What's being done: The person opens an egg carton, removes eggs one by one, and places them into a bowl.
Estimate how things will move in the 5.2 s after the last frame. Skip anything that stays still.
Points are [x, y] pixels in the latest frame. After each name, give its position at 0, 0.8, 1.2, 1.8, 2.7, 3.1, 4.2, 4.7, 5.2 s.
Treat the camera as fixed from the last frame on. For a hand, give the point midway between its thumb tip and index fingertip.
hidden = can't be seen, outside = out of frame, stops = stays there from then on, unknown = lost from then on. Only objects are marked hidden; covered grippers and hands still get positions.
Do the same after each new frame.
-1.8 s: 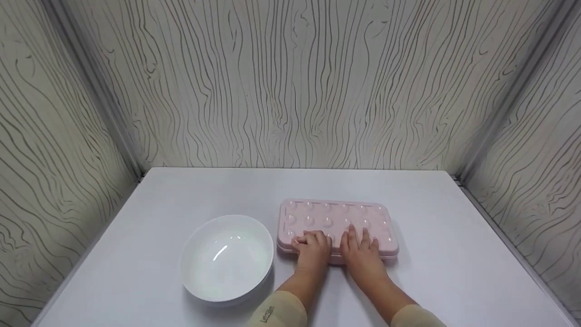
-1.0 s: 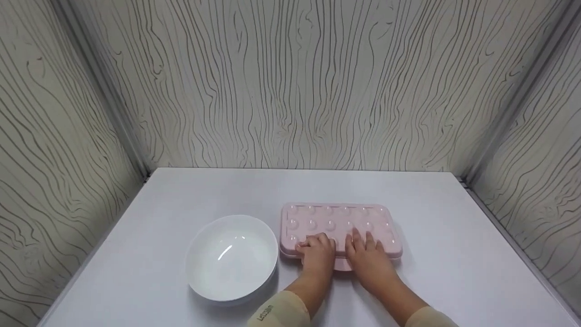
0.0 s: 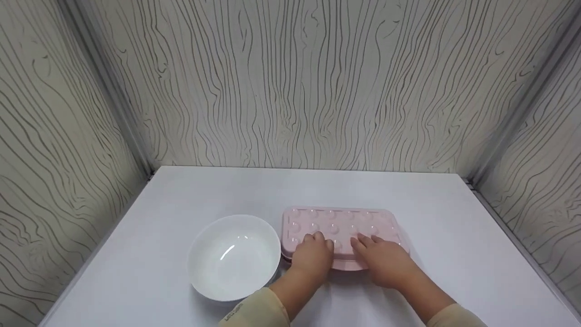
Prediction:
pink plastic egg carton: [343, 235] [343, 234] [343, 229] [342, 220] [339, 211] stops
left hand: [329, 260] [299, 222] [292, 206] [293, 191] [312, 215] [304, 216] [297, 208] stops
right hand: [366, 260] [393, 235] [408, 207] [410, 192] [383, 214] [385, 220] [386, 210] [388, 215] [390, 216]

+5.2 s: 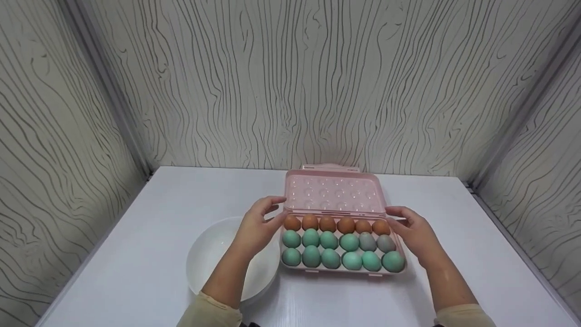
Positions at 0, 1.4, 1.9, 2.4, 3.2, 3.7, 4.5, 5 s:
brown egg: [381, 227] [379, 227] [378, 226] [376, 225] [386, 213] [371, 205] [331, 216] [321, 220]
left hand: [296, 213] [303, 226] [305, 228] [305, 226] [316, 227] [325, 228] [332, 223] [332, 226]

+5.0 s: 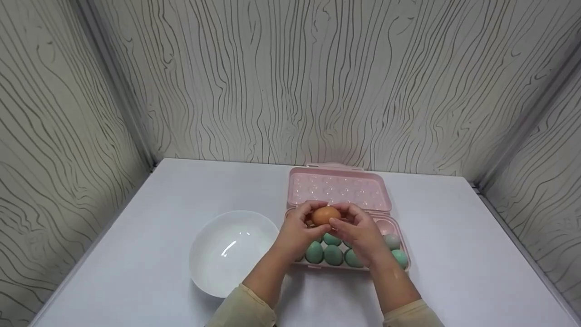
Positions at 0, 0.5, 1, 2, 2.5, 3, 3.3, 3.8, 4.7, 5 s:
brown egg: [326, 216] [311, 212] [275, 192] [252, 225] [248, 238] [243, 247] [243, 248] [245, 253] [250, 266] [250, 266]
left hand: [337, 222] [323, 217] [287, 198] [264, 235] [254, 248] [248, 256] [248, 255] [248, 254] [269, 221] [285, 211]
right hand: [337, 220] [335, 219] [341, 220] [350, 224] [351, 223] [351, 224] [352, 224] [355, 224] [360, 220] [364, 217]

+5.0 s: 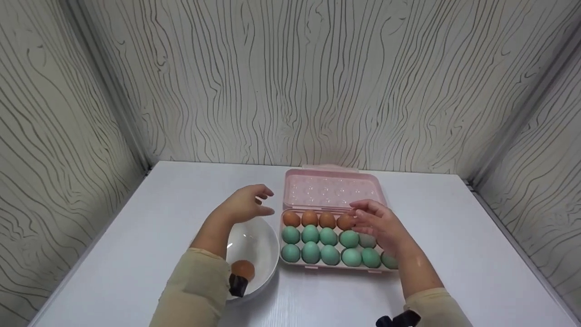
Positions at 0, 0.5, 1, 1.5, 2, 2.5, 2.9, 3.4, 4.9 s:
brown egg: hidden [362, 223] [362, 223] [362, 223] [362, 223] [360, 222] [359, 221] [366, 213] [319, 208]
left hand: [281, 212] [296, 202] [306, 207] [310, 214] [314, 219] [314, 221] [315, 222] [315, 222] [329, 216]
right hand: [360, 216] [373, 210] [380, 212] [370, 215] [364, 223] [364, 227] [364, 228] [370, 219] [325, 213]

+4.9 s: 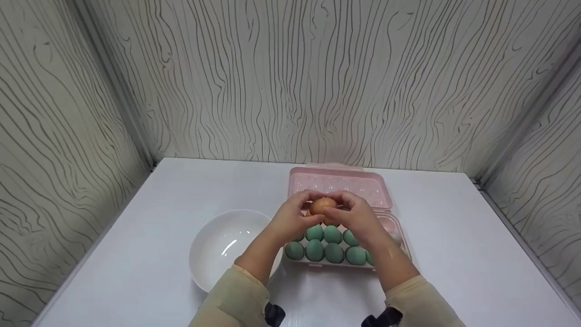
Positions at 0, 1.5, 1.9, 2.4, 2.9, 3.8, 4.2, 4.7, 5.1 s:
brown egg: [323, 206] [285, 197] [267, 205] [254, 215] [256, 225] [240, 244] [239, 245] [233, 254] [233, 254]
left hand: [334, 215] [298, 205] [280, 215] [264, 225] [266, 235] [249, 252] [250, 252] [251, 242] [256, 234]
right hand: [329, 211] [333, 213] [335, 215] [340, 217] [343, 216] stops

